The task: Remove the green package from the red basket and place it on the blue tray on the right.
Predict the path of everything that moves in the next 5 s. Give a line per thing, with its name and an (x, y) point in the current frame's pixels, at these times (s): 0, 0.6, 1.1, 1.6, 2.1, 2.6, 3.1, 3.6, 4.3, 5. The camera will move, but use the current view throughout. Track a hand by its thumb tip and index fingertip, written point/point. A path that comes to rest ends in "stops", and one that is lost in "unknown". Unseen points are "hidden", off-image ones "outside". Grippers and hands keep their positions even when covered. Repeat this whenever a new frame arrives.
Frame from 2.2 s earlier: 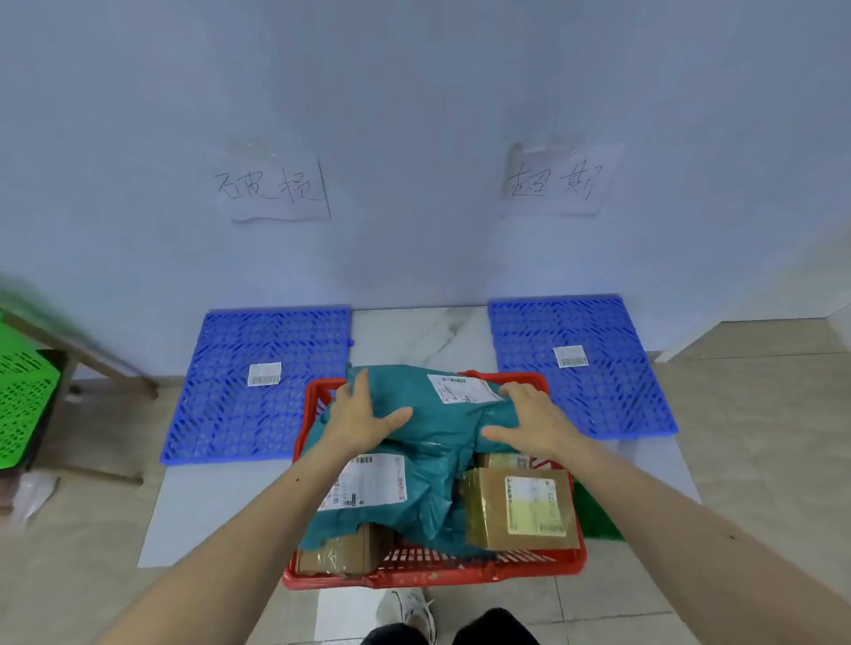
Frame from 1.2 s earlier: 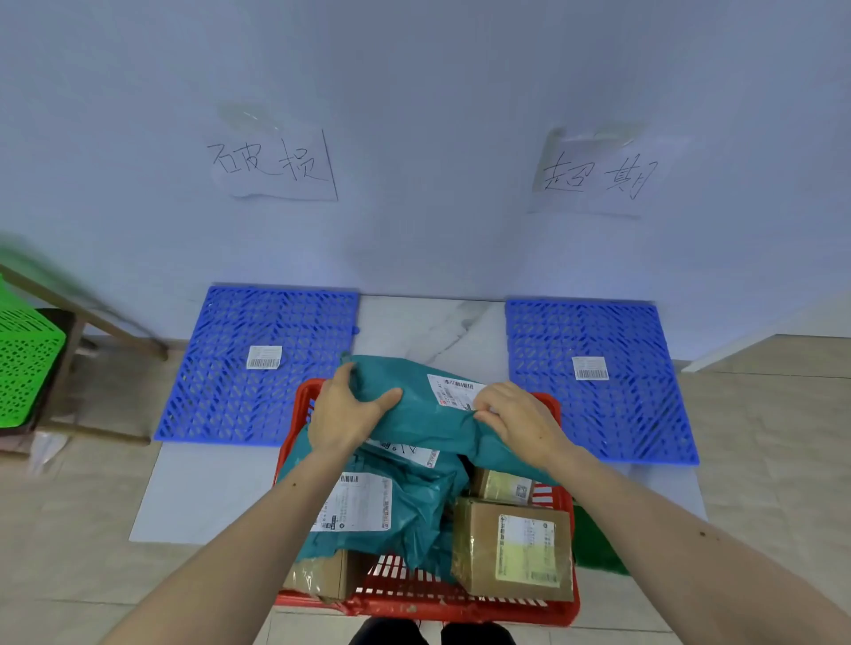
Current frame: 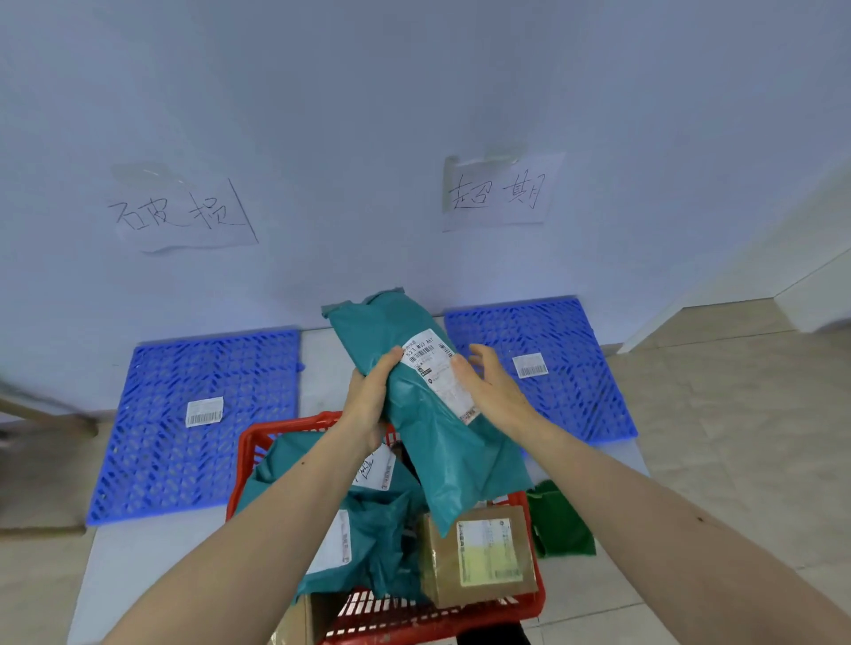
long green mailer bag: (428, 396) (505, 360) (496, 361) (484, 368) (490, 361) (488, 353) stops
green mailer bag with handwritten label: (368, 472) (368, 472) (368, 472) (368, 472) (368, 472) (368, 472) (349, 468) (352, 463) (399, 438) (399, 410)
left hand: (407, 351)/(399, 356) (513, 331)/(483, 325) (495, 341)/(475, 333) (483, 357)/(456, 344) (480, 334)/(451, 336) (424, 354)/(405, 359) (327, 450)/(310, 454) (320, 458)/(308, 464) (372, 424)/(299, 444) (403, 409)/(369, 407)
right hand: (453, 357)/(465, 348) (519, 326)/(520, 334) (508, 338)/(514, 340) (492, 354)/(503, 355) (502, 337)/(517, 336) (442, 356)/(446, 343) (368, 468)/(388, 457) (381, 460)/(381, 465) (444, 433)/(438, 431) (451, 425)/(454, 423)

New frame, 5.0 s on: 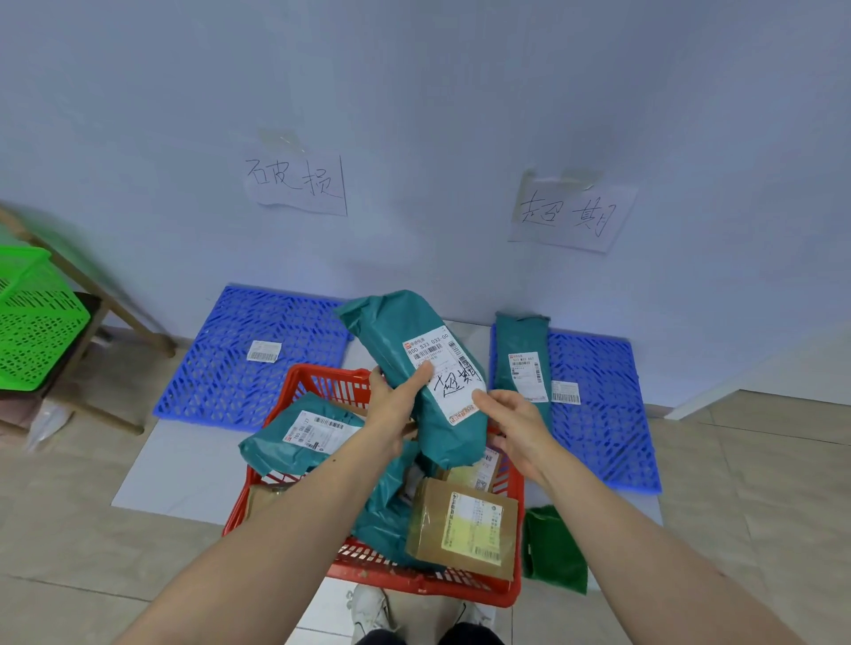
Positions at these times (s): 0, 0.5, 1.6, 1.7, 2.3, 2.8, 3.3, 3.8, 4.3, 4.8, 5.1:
green mailer bag with handwritten label: (428, 372) (449, 384) (531, 375) (552, 372) (589, 365) (562, 371) (564, 373) (575, 360) stops
wide green mailer bag: (308, 440) (308, 440) (308, 440) (308, 440) (308, 440) (308, 440) (308, 440) (308, 440) (308, 440) (308, 440) (327, 447)
left hand: (432, 368)/(403, 365) (454, 378)/(422, 364) (543, 376)/(516, 353) (567, 371)/(541, 352) (605, 355)/(575, 351) (571, 364)/(531, 347) (568, 364)/(533, 348) (568, 349)/(549, 348) (525, 363)/(515, 359) (386, 404)/(380, 400) (347, 429)/(320, 437)
right hand: (470, 394)/(474, 397) (472, 390)/(471, 386) (561, 380)/(556, 376) (586, 375)/(581, 374) (614, 364)/(611, 370) (582, 371)/(580, 373) (586, 367)/(589, 373) (600, 350)/(602, 352) (546, 352)/(545, 347) (416, 392)/(416, 390) (369, 407)/(373, 408)

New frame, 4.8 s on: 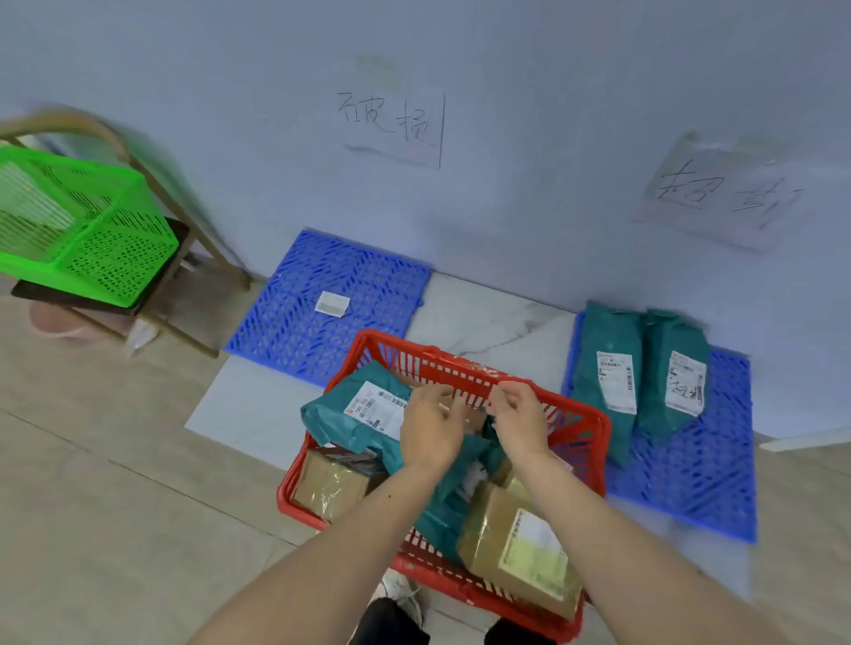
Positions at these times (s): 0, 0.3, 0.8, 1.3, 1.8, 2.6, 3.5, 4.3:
wide green mailer bag: (379, 419) (392, 426) (388, 432) (423, 414) (466, 390) (519, 402) (795, 501) (765, 402)
left hand: (461, 397)/(453, 390) (413, 415)/(382, 415) (396, 407)/(354, 436) (411, 392)/(352, 423) (456, 389)/(413, 351) (512, 403)/(475, 355) (840, 515)/(763, 449) (762, 393)/(710, 350)
right hand: (494, 388)/(494, 385) (438, 393)/(441, 393) (409, 413)/(411, 409) (439, 396)/(439, 401) (489, 375)/(483, 374) (552, 395)/(560, 399) (838, 504)/(830, 492) (780, 399)/(787, 398)

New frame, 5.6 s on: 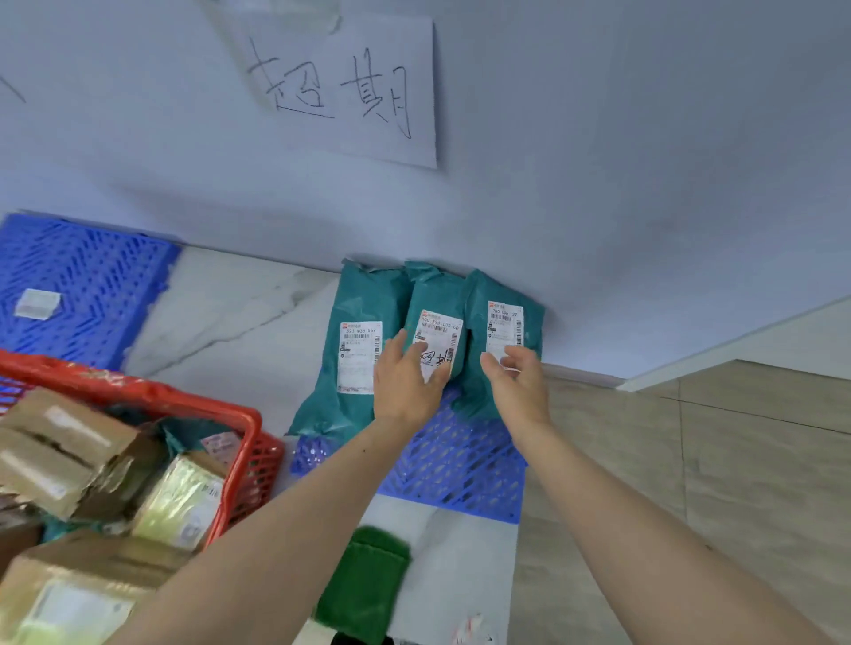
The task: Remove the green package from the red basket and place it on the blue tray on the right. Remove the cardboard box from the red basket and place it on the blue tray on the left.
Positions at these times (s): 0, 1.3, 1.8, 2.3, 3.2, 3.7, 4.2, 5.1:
wide green mailer bag: (501, 339) (490, 355) stops
cardboard box with yellow label: (80, 598) (95, 621) (113, 608) (59, 564) (45, 431) (9, 428) outside outside
left hand: (442, 361)/(421, 342) (26, 608)/(43, 536) (54, 582)/(79, 538) outside/(12, 493) outside outside outside outside
right hand: (483, 355)/(501, 348) (89, 583)/(131, 551) (110, 581)/(132, 564) (8, 588)/(111, 513) outside/(98, 430) outside/(52, 424) outside outside

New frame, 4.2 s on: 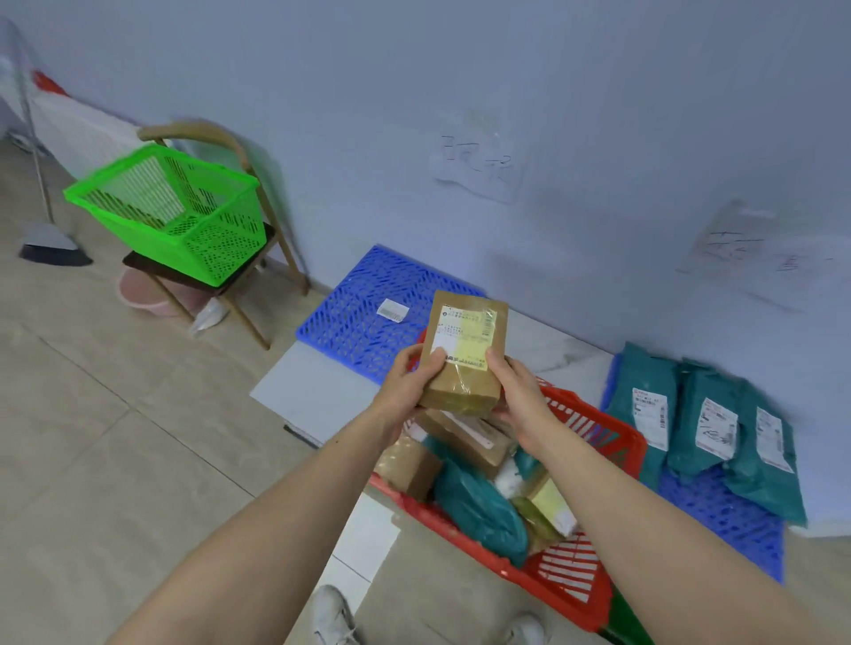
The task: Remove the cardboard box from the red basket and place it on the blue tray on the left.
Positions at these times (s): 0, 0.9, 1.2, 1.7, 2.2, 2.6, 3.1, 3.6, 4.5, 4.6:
cardboard box with yellow label: (464, 348) (369, 300) (368, 283) (381, 278) (398, 270) (396, 269) (382, 250) stops
left hand: (445, 352)/(436, 352) (320, 269)/(321, 279) (328, 251)/(328, 258) (348, 250)/(350, 257) (367, 245)/(369, 252) (369, 240)/(364, 251) (364, 234)/(355, 238) (396, 279)/(388, 277) (415, 390)/(411, 409) (411, 388)/(410, 406)
right hand: (485, 349)/(481, 354) (351, 275)/(354, 299) (351, 259)/(354, 270) (361, 258)/(366, 266) (379, 252)/(386, 261) (381, 249)/(400, 267) (384, 250)/(397, 264) (406, 272)/(424, 278) (419, 423)/(418, 452) (418, 425)/(412, 448)

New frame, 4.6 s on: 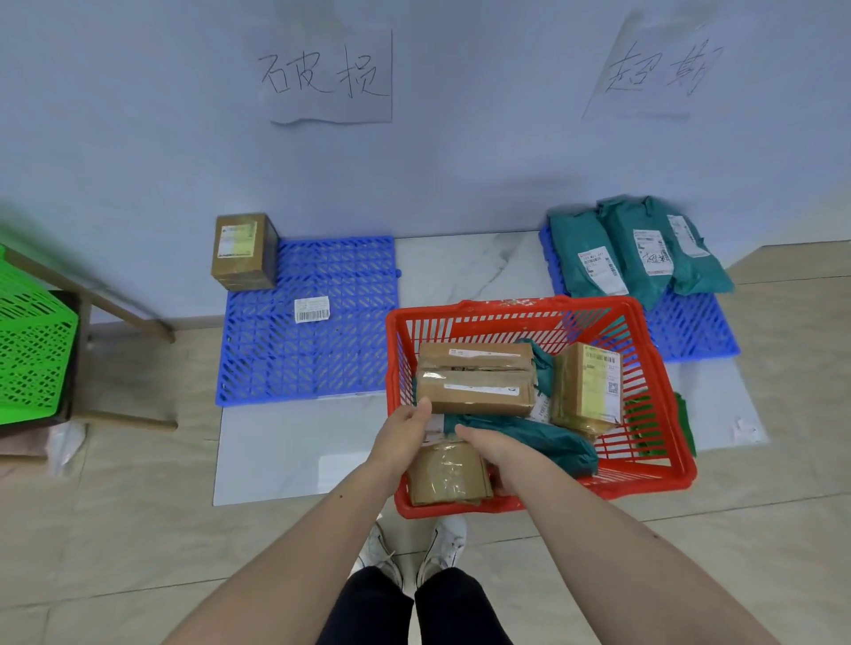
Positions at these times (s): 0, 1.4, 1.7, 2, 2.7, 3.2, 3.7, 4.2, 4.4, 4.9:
taped cardboard box with white barcode label: (447, 467) (452, 341) (450, 342) (436, 343) (277, 280) (280, 259) (294, 245) (295, 246) (288, 241) (288, 248)
left hand: (424, 396)/(427, 411) (433, 349)/(412, 314) (430, 351)/(408, 314) (419, 350)/(390, 315) (263, 288)/(252, 270) (268, 259)/(244, 253) (284, 261)/(255, 232) (279, 257)/(252, 233) (273, 251)/(247, 230) (272, 288)/(267, 282)
right hand: (454, 426)/(461, 450) (470, 363)/(480, 332) (467, 366)/(479, 328) (456, 364)/(466, 327) (302, 298)/(316, 298) (295, 266)/(305, 269) (313, 256)/(315, 256) (308, 249)/(336, 253) (310, 251)/(334, 259) (311, 283)/(305, 288)

